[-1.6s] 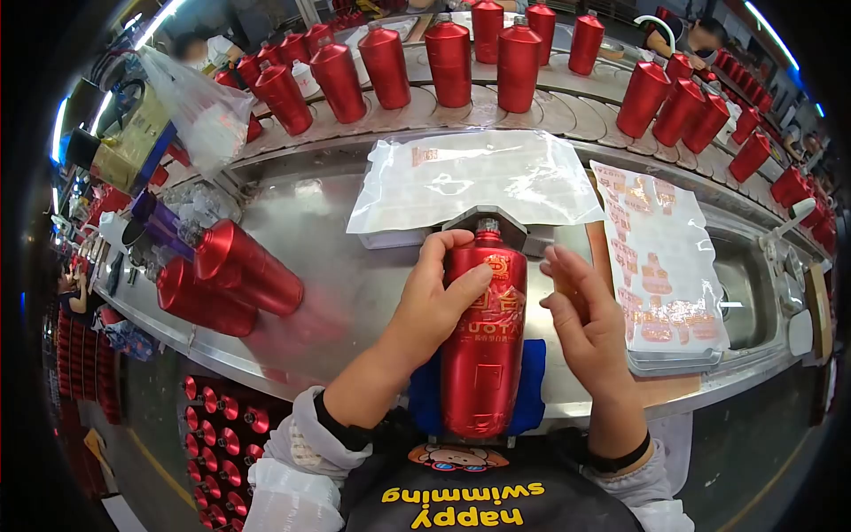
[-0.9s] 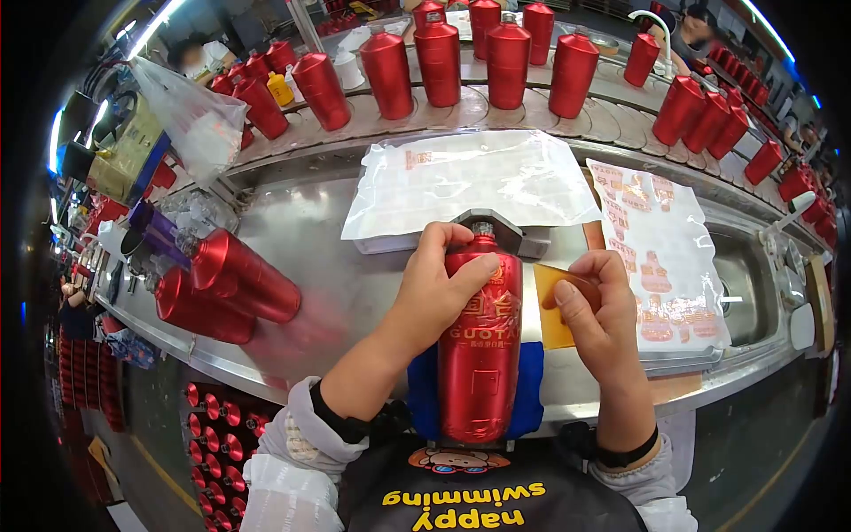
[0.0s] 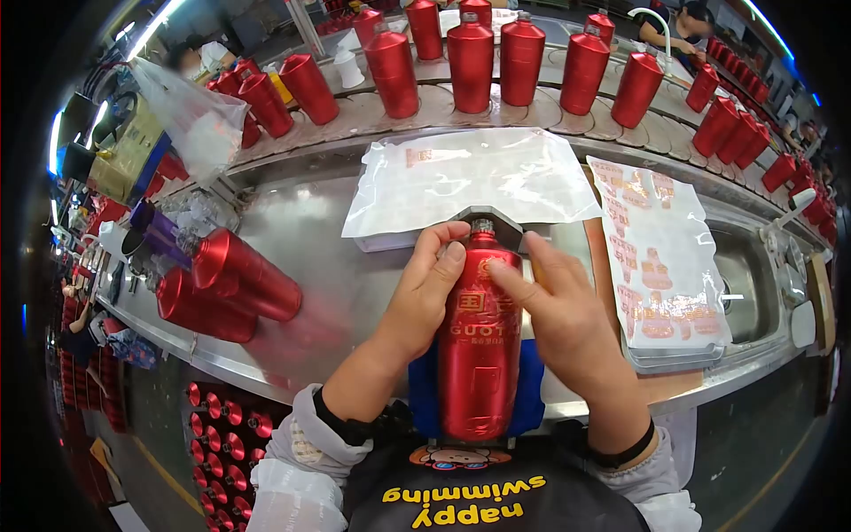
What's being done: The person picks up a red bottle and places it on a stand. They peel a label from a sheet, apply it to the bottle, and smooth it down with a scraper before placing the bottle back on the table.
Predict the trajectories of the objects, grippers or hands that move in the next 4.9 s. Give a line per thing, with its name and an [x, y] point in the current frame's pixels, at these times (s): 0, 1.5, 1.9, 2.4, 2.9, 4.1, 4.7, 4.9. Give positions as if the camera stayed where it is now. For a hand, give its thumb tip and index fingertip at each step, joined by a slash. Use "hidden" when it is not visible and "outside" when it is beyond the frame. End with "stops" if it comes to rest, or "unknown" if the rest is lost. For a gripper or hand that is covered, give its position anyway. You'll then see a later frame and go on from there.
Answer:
red bottle: [480, 338] [496, 368] [500, 378] [492, 347] [475, 351] [507, 378] [503, 361] [498, 359]
clear label with gold lettering: [622, 188] [622, 188] [622, 188] [660, 209] [716, 245] [544, 327] [516, 324] [512, 322]
left hand: [459, 247]/[469, 229] [496, 305]/[496, 290] [510, 315]/[518, 295] [479, 296]/[482, 262] [428, 288]/[475, 293] [453, 301]/[495, 273] [509, 349]/[460, 275] [488, 327]/[459, 265]
right hand: [534, 299]/[508, 259] [564, 276]/[556, 262] [542, 320]/[558, 304] [666, 227]/[672, 226] [728, 236]/[731, 240] [567, 320]/[579, 309] [526, 297]/[539, 290] [522, 294]/[535, 286]

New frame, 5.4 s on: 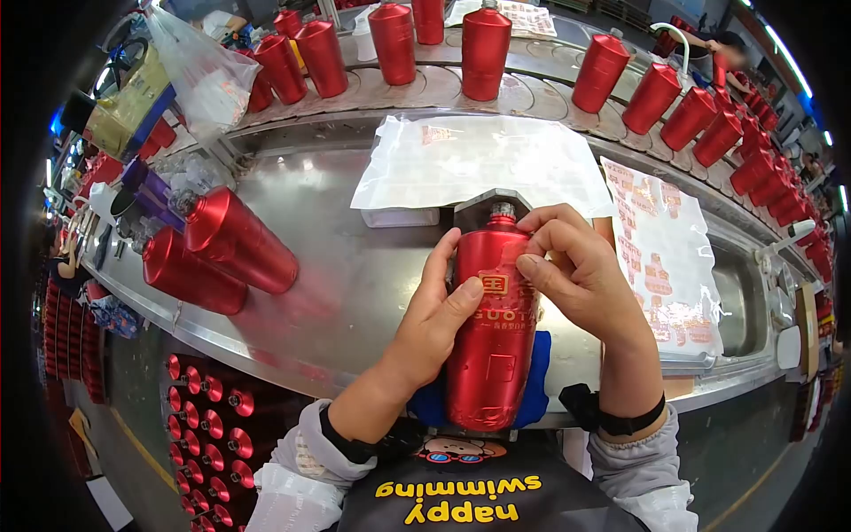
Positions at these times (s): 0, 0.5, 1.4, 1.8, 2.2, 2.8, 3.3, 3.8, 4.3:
red bottle: [492, 326] [496, 325] [490, 323] [484, 315] [479, 312] [483, 315] [487, 321] [491, 325] [495, 328]
yellow scraper card: hidden hidden hidden [555, 274] [546, 276] [553, 278] [557, 285] [550, 301] [552, 313]
clear label with gold lettering: [505, 297] [510, 296] [505, 291] [496, 281] [490, 277] [496, 281] [501, 286] [505, 288] [509, 293]
left hand: [479, 279]/[465, 235] [495, 277]/[467, 231] [482, 268]/[461, 225] [480, 268]/[455, 224] [486, 287]/[447, 221] [476, 259]/[459, 225] [489, 272]/[457, 224] [498, 304]/[454, 231] [504, 311]/[457, 235]
right hand: [521, 263]/[533, 261] [526, 262]/[538, 260] [533, 250]/[534, 258] [522, 276]/[532, 272] [515, 281]/[525, 283] [521, 278]/[530, 278] [525, 290]/[535, 285] [529, 309]/[540, 286] [527, 327]/[542, 285]

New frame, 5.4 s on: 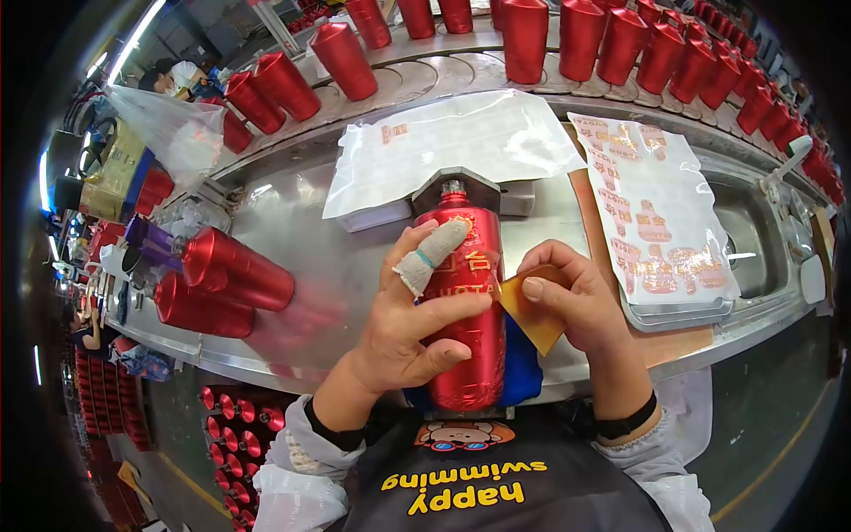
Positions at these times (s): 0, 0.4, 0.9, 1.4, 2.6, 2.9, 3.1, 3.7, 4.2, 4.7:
yellow scraper card: [532, 313] [543, 306] [546, 298] [550, 290] hidden hidden [521, 222] [536, 298] [552, 294] [530, 324]
left hand: [474, 359]/[487, 299] [478, 363]/[485, 305] [453, 353]/[454, 281] [450, 346]/[446, 270] [444, 321]/[444, 256] [454, 227]/[434, 206] [452, 220]/[441, 202] [469, 316]/[475, 240] [494, 384]/[505, 311] [486, 329]/[482, 287]
right hand: [527, 284]/[522, 272] [548, 282]/[536, 266] [512, 316]/[480, 287] [552, 269]/[551, 250] [519, 282]/[480, 242] [516, 267]/[477, 225] [528, 259]/[493, 215] [535, 270]/[535, 254] [555, 271]/[553, 252] [532, 296]/[525, 278]

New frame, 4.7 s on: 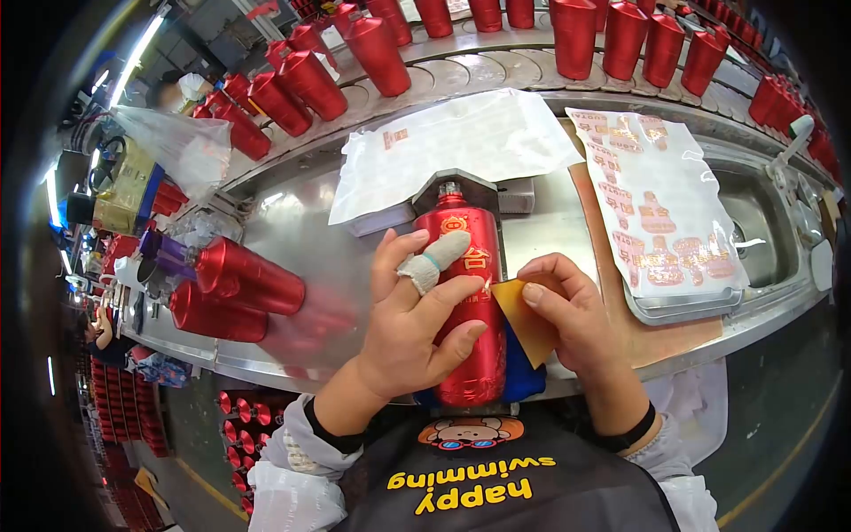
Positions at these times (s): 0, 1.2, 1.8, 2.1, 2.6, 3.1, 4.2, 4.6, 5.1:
yellow scraper card: [527, 318] [536, 288] [530, 278] [522, 280] [512, 278] [502, 276] [521, 272] [542, 290] [544, 302]
left hand: [481, 323]/[475, 283] [501, 335]/[495, 282] [457, 311]/[420, 242] [456, 306]/[415, 236] [432, 265]/[414, 224] [423, 242]/[425, 219] [408, 236]/[422, 216] [472, 345]/[484, 254] [489, 366]/[461, 263]
right hand: [527, 290]/[520, 273] [542, 280]/[537, 254] [523, 307]/[493, 281] [517, 308]/[485, 276] [490, 307]/[488, 256] [493, 245]/[505, 239] [515, 253]/[520, 250] [546, 265]/[545, 263] [545, 274]/[545, 272]

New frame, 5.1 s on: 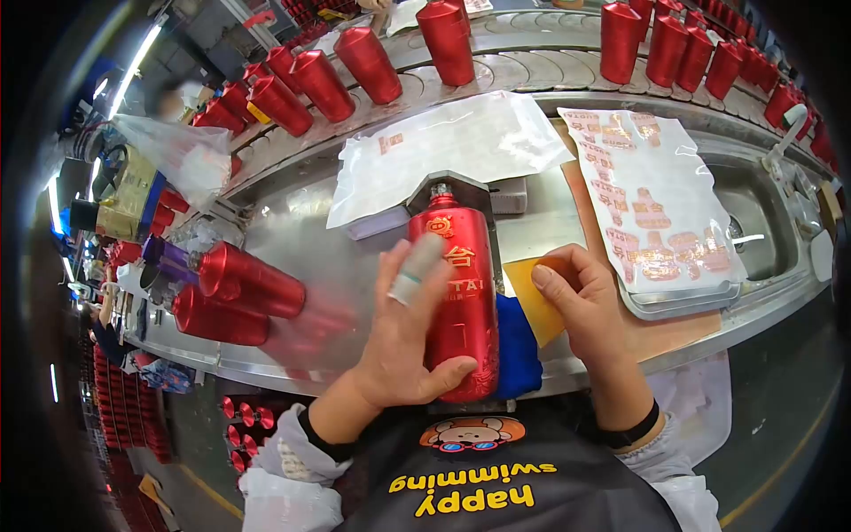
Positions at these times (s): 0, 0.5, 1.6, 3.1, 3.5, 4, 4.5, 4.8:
yellow scraper card: [536, 298] [515, 303] [499, 305] [524, 304] [476, 282] [480, 272] [536, 233] [543, 222]
clear label with gold lettering: [448, 263] [433, 265] [432, 266] [434, 267] [428, 266] [458, 262] [452, 264] [444, 265]
left hand: [481, 361]/[450, 260] [437, 304]/[408, 243] [450, 279]/[406, 220] [476, 356]/[467, 276] [468, 414]/[472, 332] [457, 403]/[460, 341] [442, 227]/[465, 194] [405, 302]/[390, 232]
right hand: [536, 271]/[536, 269] [512, 276]/[512, 262] [493, 274]/[496, 265] [528, 273]/[528, 264] [468, 252]/[473, 235] [436, 229]/[450, 220] [525, 205]/[531, 196] [438, 191]/[443, 182]

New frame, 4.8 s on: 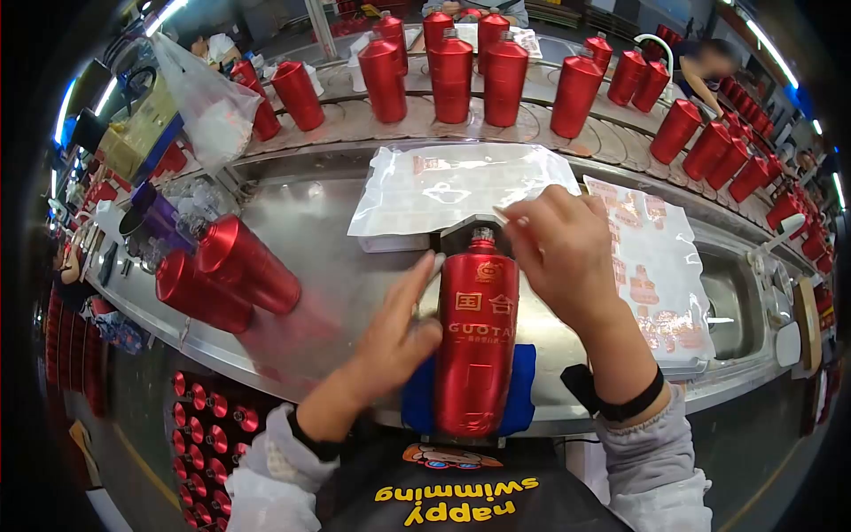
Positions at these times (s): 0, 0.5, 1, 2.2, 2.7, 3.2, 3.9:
yellow scraper card: [579, 289] [594, 276] [609, 263] hidden hidden [541, 310] hidden
small clear label: [425, 165] [425, 165] hidden [423, 163] [407, 153] [535, 241] [455, 296]
left hand: [444, 336]/[430, 260] [471, 434]/[435, 332] [426, 222]/[430, 197] [417, 163]/[405, 145] [395, 144]/[390, 144] [488, 259]/[496, 253] [456, 321]/[456, 320]
right hand: [502, 240]/[510, 233] [502, 360]/[501, 342] [611, 265]/[596, 246] [617, 280]/[602, 266] [607, 279]/[594, 263] [552, 258]/[532, 243] [537, 336]/[532, 321]

